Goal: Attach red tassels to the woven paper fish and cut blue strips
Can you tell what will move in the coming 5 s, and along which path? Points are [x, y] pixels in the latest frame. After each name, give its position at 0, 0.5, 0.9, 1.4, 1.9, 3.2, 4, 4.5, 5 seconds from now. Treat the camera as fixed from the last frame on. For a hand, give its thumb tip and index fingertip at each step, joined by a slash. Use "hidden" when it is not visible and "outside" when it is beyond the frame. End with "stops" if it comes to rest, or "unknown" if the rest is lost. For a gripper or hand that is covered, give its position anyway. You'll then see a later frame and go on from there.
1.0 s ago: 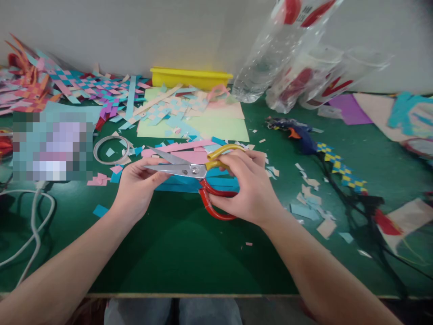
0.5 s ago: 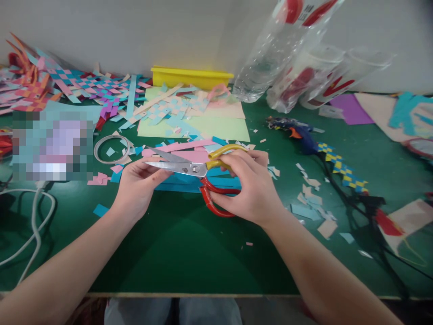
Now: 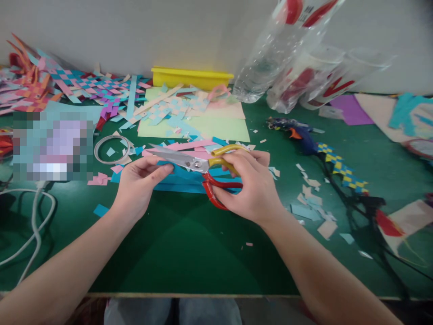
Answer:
red and yellow handled scissors: [207, 168] [219, 155] [242, 140] [247, 134] [243, 138] [238, 142] stops
blue paper strip: [191, 176] [188, 176] [185, 175] [166, 153] [163, 152] [193, 182] [193, 180] stops
narrow blue paper strip: hidden hidden hidden [198, 174] [198, 174] hidden [191, 187] stops
left hand: [170, 167]/[163, 164] [164, 159]/[162, 161] [160, 157]/[156, 156] [138, 145]/[128, 137] [132, 143]/[124, 136] [165, 163]/[162, 160] [182, 192]/[180, 187] [182, 193]/[179, 189] [175, 182]/[178, 186]
right hand: [210, 180]/[217, 164] [210, 176]/[222, 151] [224, 159]/[240, 138] [237, 149]/[243, 138] [242, 151]/[249, 137] [205, 194]/[199, 178] [202, 187]/[198, 180] [204, 181]/[197, 177] [204, 180]/[199, 182]

